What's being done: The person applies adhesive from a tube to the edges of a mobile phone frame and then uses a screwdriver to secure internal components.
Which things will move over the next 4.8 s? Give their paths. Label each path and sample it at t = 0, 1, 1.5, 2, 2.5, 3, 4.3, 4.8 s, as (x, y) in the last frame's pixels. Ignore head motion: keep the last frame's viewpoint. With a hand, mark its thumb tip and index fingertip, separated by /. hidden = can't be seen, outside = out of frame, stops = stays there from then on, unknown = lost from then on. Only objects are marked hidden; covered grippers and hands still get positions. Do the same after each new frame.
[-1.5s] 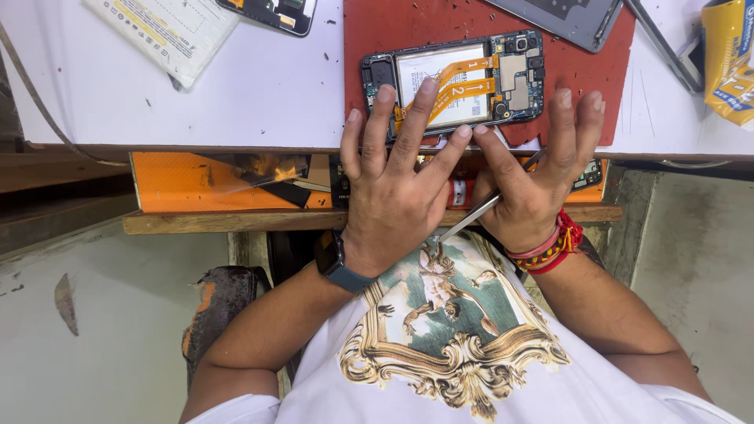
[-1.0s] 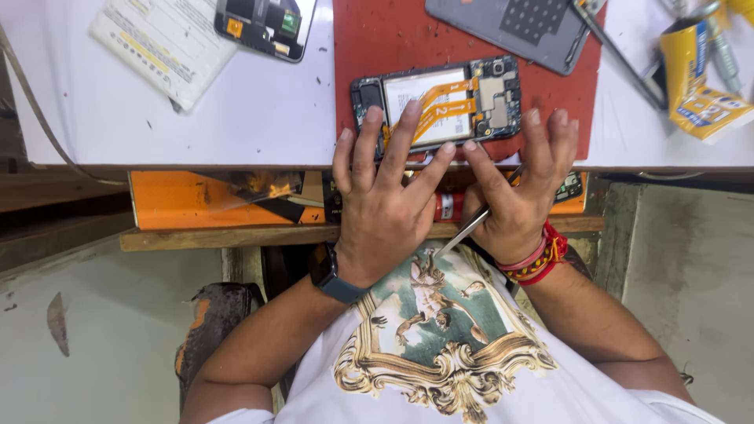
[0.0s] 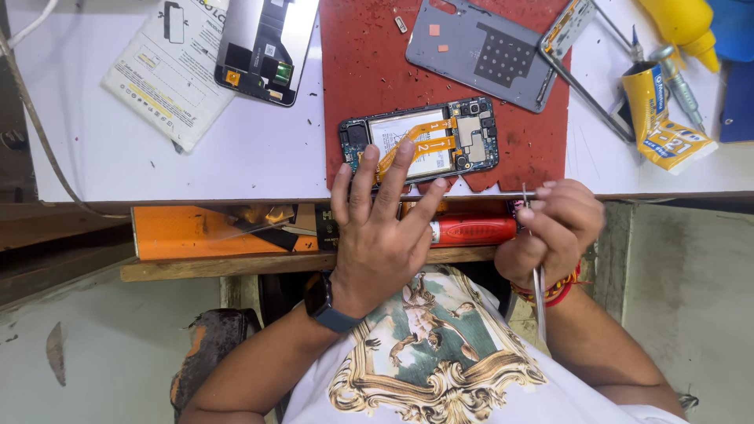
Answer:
metal tweezers: (535, 261) (495, 246) (493, 244) (494, 244) (493, 242) (479, 236) (523, 244) (549, 221)
left hand: (423, 213)/(443, 181) (429, 211)/(453, 184) (426, 212)/(453, 185) (431, 210)/(454, 178) (430, 212)/(453, 176) (429, 211)/(453, 175) (438, 213)/(456, 174) (440, 219)/(458, 176)
right hand: (537, 239)/(530, 212) (460, 214)/(482, 221) (459, 211)/(480, 220) (461, 210)/(482, 220) (480, 197)/(472, 192) (481, 192)/(464, 171) (518, 211)/(518, 189) (496, 188)/(523, 195)

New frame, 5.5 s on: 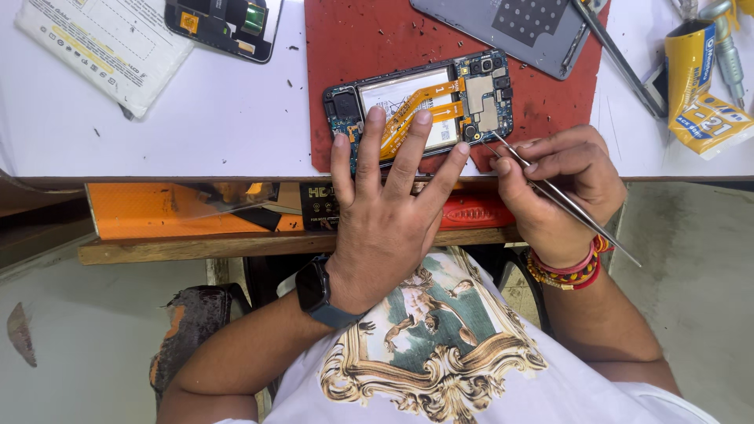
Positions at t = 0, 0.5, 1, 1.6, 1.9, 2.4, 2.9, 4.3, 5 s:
metal tweezers: (565, 201) (566, 202) (567, 203) (547, 200) (547, 200) (467, 238) (430, 249) (422, 242) (424, 242)
left hand: (442, 197)/(465, 150) (443, 196)/(467, 150) (421, 196)/(420, 137) (343, 164)/(322, 86) (361, 167)/(323, 87) (359, 174)/(337, 89) (361, 176)/(337, 86) (366, 173)/(350, 99) (366, 175)/(352, 99)
right hand: (505, 158)/(534, 174) (516, 155)/(539, 170) (528, 155)/(549, 163) (517, 158)/(538, 163) (519, 161)/(543, 170) (430, 211)/(457, 214) (402, 215)/(427, 227) (394, 219)/(414, 222) (397, 217)/(417, 222)

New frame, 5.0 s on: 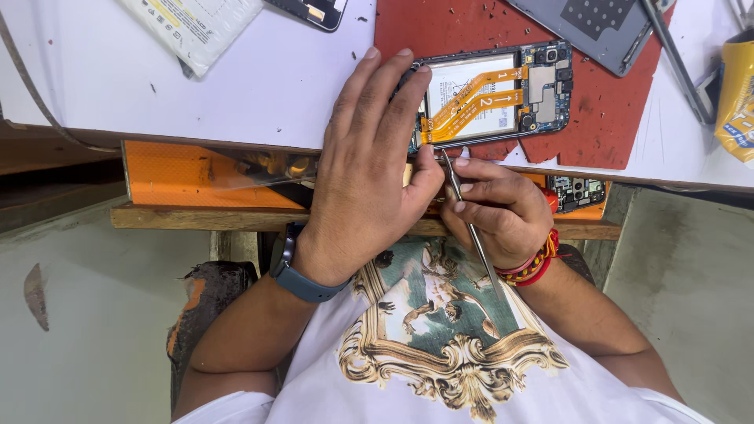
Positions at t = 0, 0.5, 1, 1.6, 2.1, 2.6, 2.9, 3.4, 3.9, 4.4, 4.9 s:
metal tweezers: (471, 226) (470, 229) (482, 231) (441, 231) (428, 202) (417, 206) stops
yellow adhesive tube: (737, 100) (737, 100) (737, 100) (737, 100) (737, 100) (748, 74) outside outside outside stops
grey phone mid-frame: (693, 47) (693, 47) (693, 47) (693, 47) (693, 47) (693, 47) (693, 47) (693, 47) (683, 42) (681, 52) (536, 103)
left hand: (419, 153)/(420, 71) (431, 149)/(418, 70) (431, 148)/(416, 60) (461, 164)/(393, 48) (435, 146)/(387, 46) (432, 144)/(403, 51) (427, 142)/(411, 52) (415, 140)/(411, 54) (388, 125)/(400, 54) (369, 113)/(395, 82) (342, 140)/(368, 117)
right hand: (439, 200)/(463, 206) (438, 202)/(461, 206) (454, 196)/(481, 210) (454, 251)/(474, 235) (468, 232)/(464, 216) (720, 92)/outside outside outside (694, 81)/(722, 71) (650, 139)/(710, 99) (586, 165)/(591, 107)

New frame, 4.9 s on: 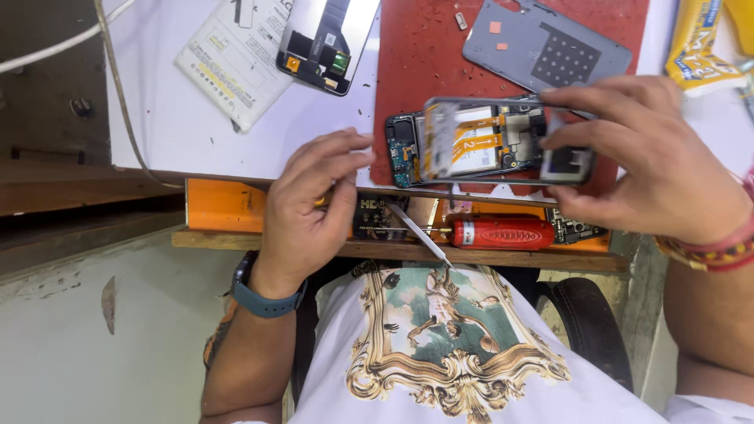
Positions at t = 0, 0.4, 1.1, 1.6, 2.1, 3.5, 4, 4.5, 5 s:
opened smartphone with orange flex cables: (467, 141) (467, 141) (467, 141) (467, 141) (464, 145) (477, 139) (496, 201) (477, 256) (460, 276)
grey phone mid-frame: (509, 140) (473, 143) (476, 147) (466, 146) (462, 143) (475, 139) (493, 200) (471, 254) (450, 273)
left hand: (347, 171)/(366, 153) (362, 185)/(359, 160) (372, 227)/(370, 219) (389, 205)/(379, 183) (401, 167)/(390, 114) (422, 177)/(415, 114) (444, 262)/(440, 220) (460, 314)/(465, 260) (443, 239)/(453, 223)
right hand: (566, 193)/(560, 142) (537, 188)/(517, 143) (539, 191)/(518, 149) (523, 185)/(496, 141) (515, 184)/(497, 117) (554, 101)/(562, 70) (576, 129)/(568, 116) (515, 219)/(498, 202) (505, 242)/(488, 224)

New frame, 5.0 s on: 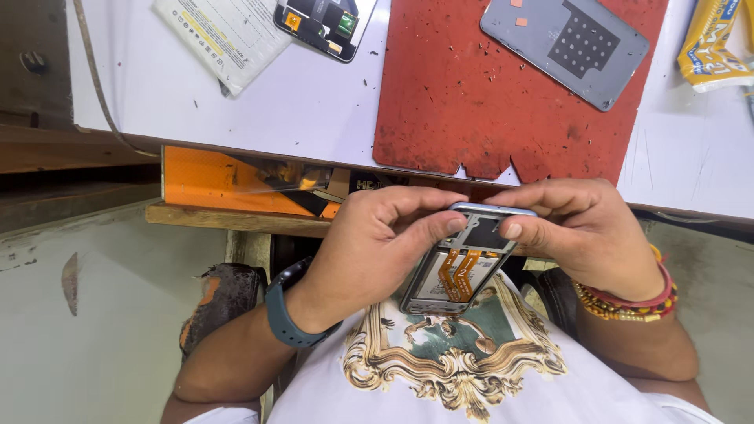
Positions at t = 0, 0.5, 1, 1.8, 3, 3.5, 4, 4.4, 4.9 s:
opened smartphone with orange flex cables: (462, 259) (461, 246) (449, 161) (510, 158) (494, 153) (491, 154) (489, 151) (512, 153) (516, 157)
grey phone mid-frame: (462, 259) (461, 246) (449, 161) (510, 166) (494, 161) (491, 161) (489, 159) (512, 161) (525, 163)
left hand: (459, 222)/(468, 205) (442, 229)/(458, 208) (393, 169)/(399, 143) (457, 160)/(455, 140) (483, 171)/(478, 146) (463, 176)/(458, 122) (442, 165)/(449, 143) (448, 167)/(460, 143) (524, 164)/(521, 140)
right hand: (515, 227)/(496, 206) (514, 212)/(499, 202) (518, 205)/(510, 187) (531, 175)/(549, 142) (504, 166)/(525, 149) (511, 170)/(528, 154) (511, 165)/(530, 151) (558, 182)/(578, 152) (561, 179)/(580, 150)

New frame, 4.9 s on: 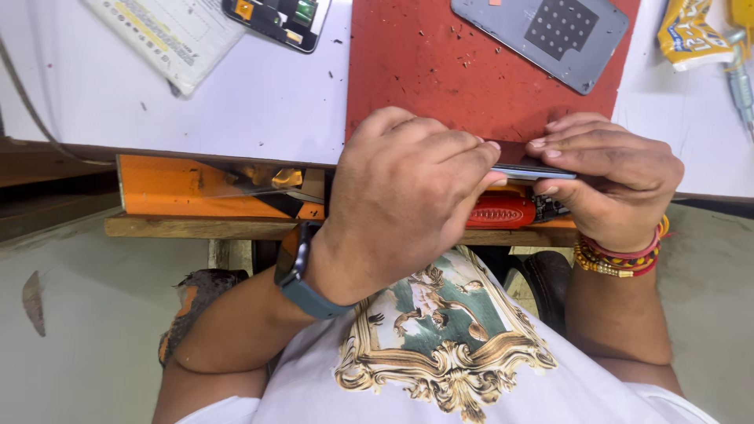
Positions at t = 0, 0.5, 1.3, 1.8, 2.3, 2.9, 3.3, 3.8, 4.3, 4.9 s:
opened smartphone with orange flex cables: (489, 161) (560, 191) (547, 205) (506, 181) (501, 137) (481, 138) (499, 138) (492, 156) (454, 181) (441, 193)
grey phone mid-frame: (497, 170) (560, 201) (550, 215) (505, 184) (501, 142) (481, 153) (499, 148) (491, 176) (454, 185) (441, 197)
left hand: (495, 173)/(491, 149) (474, 200)/(493, 167) (498, 246)/(517, 204) (435, 193)/(454, 165) (428, 168)/(426, 131) (439, 166)/(441, 144) (434, 163)/(435, 134) (427, 179)/(442, 157) (523, 246)/(530, 212) (461, 264)/(472, 230)
right hand: (535, 182)/(553, 152) (619, 215)/(644, 168) (592, 222)/(612, 180) (527, 182)/(537, 150) (541, 140)/(562, 121) (495, 156)/(515, 137) (534, 161)/(554, 118) (570, 164)/(576, 145) (545, 228)/(547, 199) (528, 215)/(536, 186)

